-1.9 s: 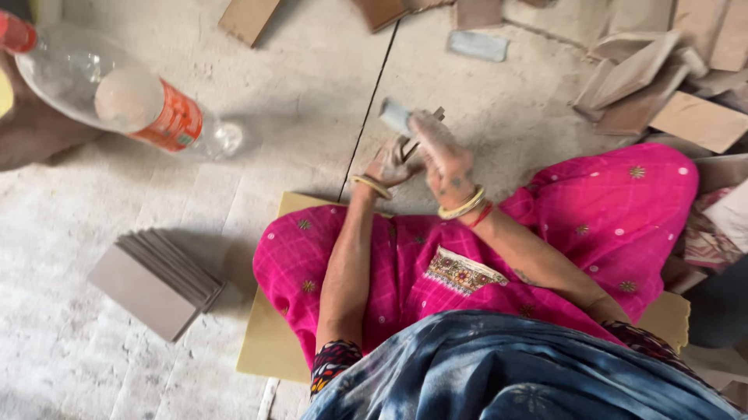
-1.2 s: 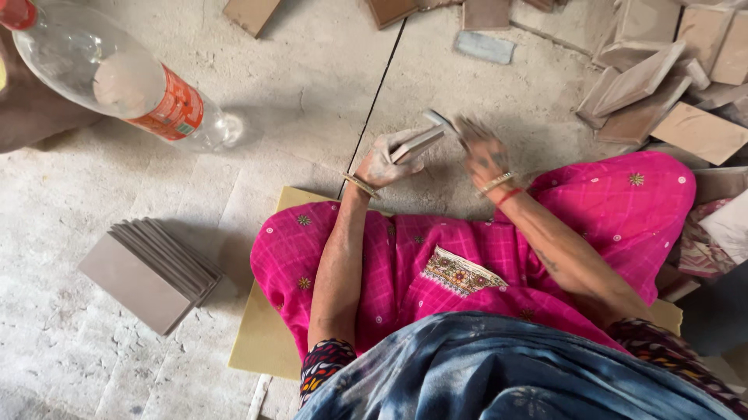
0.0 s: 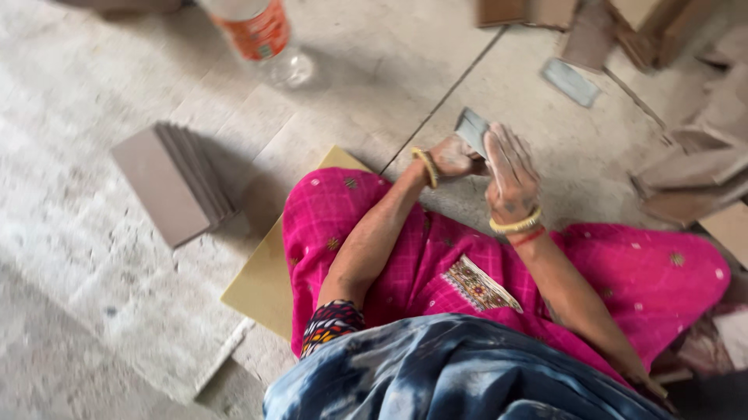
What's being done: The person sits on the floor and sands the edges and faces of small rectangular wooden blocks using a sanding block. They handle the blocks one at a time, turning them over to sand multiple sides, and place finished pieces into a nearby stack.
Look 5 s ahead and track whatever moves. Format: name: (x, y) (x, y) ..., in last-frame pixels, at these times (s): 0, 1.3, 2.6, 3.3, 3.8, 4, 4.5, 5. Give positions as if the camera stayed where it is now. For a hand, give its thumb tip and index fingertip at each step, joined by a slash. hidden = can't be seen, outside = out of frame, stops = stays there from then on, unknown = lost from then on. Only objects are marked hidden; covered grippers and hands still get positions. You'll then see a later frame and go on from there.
small bunch of brown rectangular wooden blocks: (478, 161) (441, 151) (450, 151) (454, 153) (452, 155) (457, 152) (445, 153) (456, 150)
gray-blue sanding block: (476, 133) (467, 136) (505, 152) (491, 139) (487, 137) (495, 160) (460, 123) (504, 169)
left hand: (494, 175)/(502, 154) (440, 164)/(436, 149) (435, 166)/(441, 145) (441, 170)/(450, 145) (436, 170)/(444, 145) (441, 167)/(444, 146) (437, 168)/(437, 153) (436, 164)/(444, 142)
right hand: (500, 158)/(495, 135) (476, 156)/(475, 139) (506, 173)/(514, 149) (497, 165)/(499, 137) (492, 157)/(497, 139) (497, 175)/(496, 153) (467, 154)/(465, 132) (500, 170)/(501, 148)

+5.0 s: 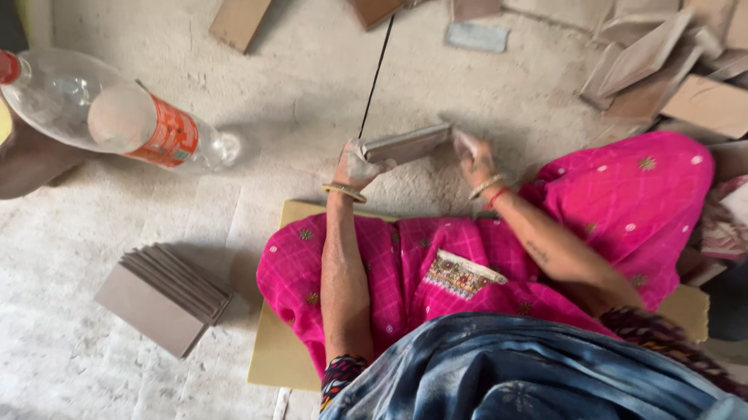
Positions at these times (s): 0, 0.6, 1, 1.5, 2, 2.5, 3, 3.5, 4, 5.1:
small bunch of brown rectangular wooden blocks: (407, 145) (402, 152) (405, 149) (402, 138) (410, 141) (414, 140) (431, 142) (416, 139) (427, 142) (435, 137)
gray-blue sanding block: (462, 139) (397, 126) (463, 138) (449, 123) (455, 129) (419, 127) (425, 129) (507, 138) (461, 125) (520, 115)
left hand: (393, 165)/(393, 142) (420, 176)/(410, 125) (413, 171)/(415, 133) (413, 146)/(411, 122) (423, 150)/(419, 129) (438, 155)/(431, 135) (443, 154)/(442, 143) (430, 144)/(424, 121) (442, 139)/(441, 121) (441, 140)/(442, 120)
right hand: (459, 142)/(450, 121) (429, 152)/(414, 135) (472, 145)/(468, 130) (466, 131)/(469, 115) (473, 136)/(477, 122) (428, 130)/(439, 133) (435, 136)/(450, 140) (500, 145)/(515, 144) (483, 127)/(472, 121) (520, 115)/(526, 111)

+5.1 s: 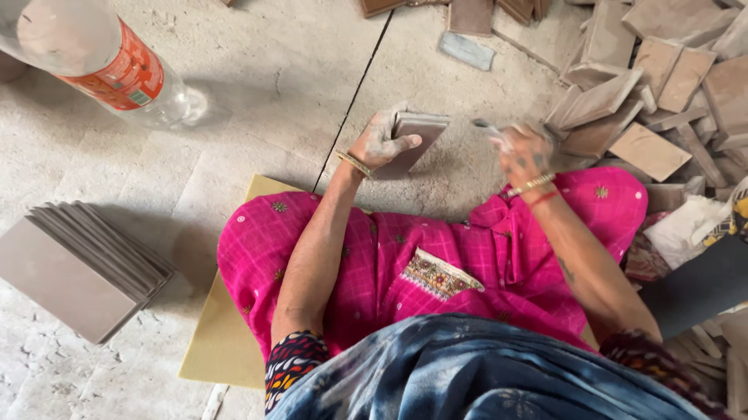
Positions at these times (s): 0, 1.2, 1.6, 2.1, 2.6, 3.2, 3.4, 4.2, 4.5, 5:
small bunch of brown rectangular wooden blocks: (416, 138) (453, 123) (426, 137) (384, 147) (380, 152) (365, 154) (362, 157) (378, 152) (386, 150) (365, 147)
gray-blue sanding block: (492, 133) (455, 105) (477, 125) (413, 138) (381, 136) (373, 135) (362, 139) (407, 148) (431, 152) (355, 128)
left hand: (422, 141)/(425, 123) (467, 132)/(465, 97) (432, 139)/(436, 114) (365, 150)/(367, 124) (372, 152)/(381, 129) (362, 153)/(367, 136) (356, 153)/(360, 138) (360, 149)/(355, 131) (366, 147)/(359, 127) (374, 144)/(376, 130)
right hand: (493, 133)/(498, 130) (463, 116)/(467, 112) (478, 130)/(493, 132) (412, 142)/(420, 137) (386, 139)/(396, 139) (377, 134)/(385, 140) (372, 140)/(380, 144) (407, 140)/(413, 146) (429, 155)/(437, 158) (368, 127)/(375, 132)

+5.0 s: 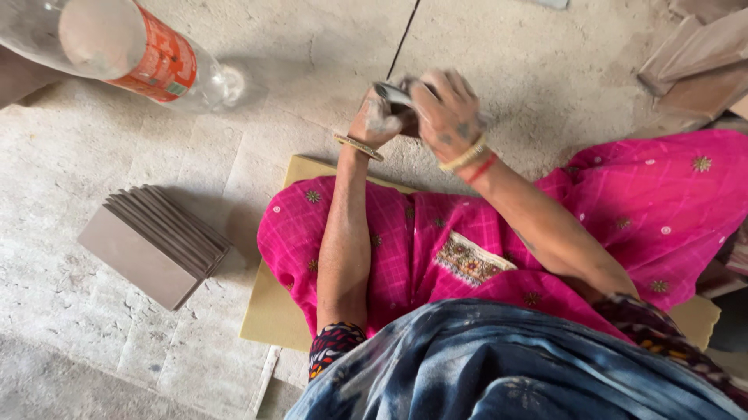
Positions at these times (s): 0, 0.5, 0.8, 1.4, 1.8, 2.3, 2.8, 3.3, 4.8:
small bunch of brown rectangular wooden blocks: (408, 117) (454, 126) (433, 123) (420, 123) (457, 126) (422, 120) (424, 118) (422, 124) (473, 101)
gray-blue sanding block: (396, 96) (369, 126) (472, 120) (416, 109) (382, 116) (462, 118) (452, 116) (472, 115) (525, 94)
left hand: (418, 112)/(420, 97) (399, 135)/(397, 120) (409, 136)/(406, 118) (404, 131)/(418, 104) (399, 124)/(402, 112) (401, 128)/(405, 103) (406, 125)/(415, 101) (402, 135)/(392, 87) (481, 104)/(476, 80)
right hand: (411, 93)/(419, 98) (387, 120)/(395, 124) (480, 116)/(480, 120) (428, 101)/(433, 109) (395, 107)/(400, 113) (475, 117)/(472, 120) (467, 112)/(465, 113) (482, 127)/(476, 114) (533, 99)/(534, 88)

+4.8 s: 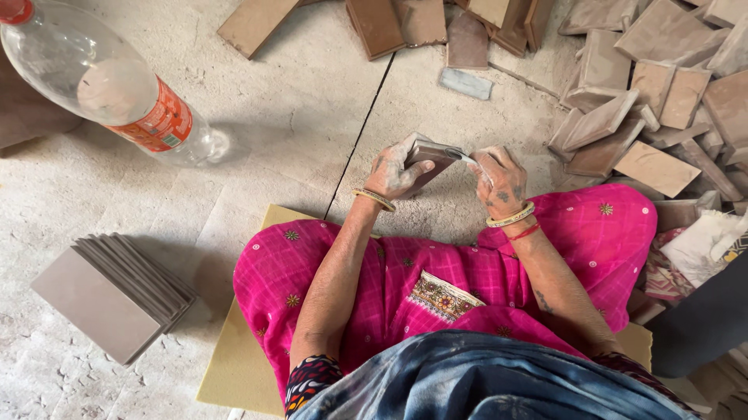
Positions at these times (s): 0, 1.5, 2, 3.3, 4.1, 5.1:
gray-blue sanding block: (466, 159) (451, 161) (436, 167) (478, 166) (429, 170) (487, 160)
left hand: (434, 165)/(427, 147) (434, 175)/(433, 159) (434, 177)/(430, 165) (419, 171)/(414, 156) (430, 179)/(422, 153) (417, 158)/(416, 142)
right hand: (473, 163)/(473, 154) (455, 163)/(467, 161) (458, 160)/(457, 169) (486, 169)/(483, 167) (442, 164)/(443, 162) (484, 165)/(490, 156)

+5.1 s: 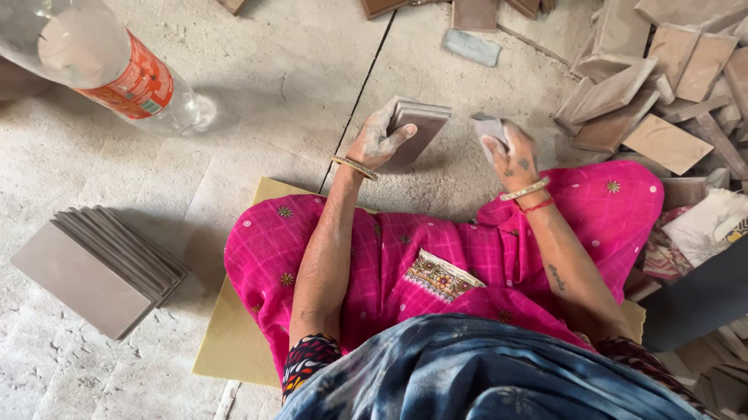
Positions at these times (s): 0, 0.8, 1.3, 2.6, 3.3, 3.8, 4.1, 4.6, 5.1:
small bunch of brown rectangular wooden blocks: (415, 131) (424, 143) (424, 142) (385, 149) (370, 152) (385, 150) (409, 156) (386, 150) (393, 149)
gray-blue sanding block: (491, 131) (419, 118) (416, 124) (413, 146) (364, 141) (415, 148) (334, 144) (400, 140) (424, 133)
left hand: (417, 127)/(416, 110) (432, 144)/(434, 117) (433, 146)/(437, 132) (370, 157)/(358, 116) (371, 157)/(371, 140) (368, 155)/(367, 135) (361, 156)/(361, 151) (375, 159)/(377, 142) (381, 159)/(381, 139)
right hand: (487, 136)/(493, 126) (422, 119)/(429, 112) (429, 121)/(432, 119) (411, 149)/(419, 145) (374, 142)/(381, 151) (423, 150)/(426, 153) (352, 142)/(355, 144) (404, 138)/(412, 144) (412, 133)/(417, 128)

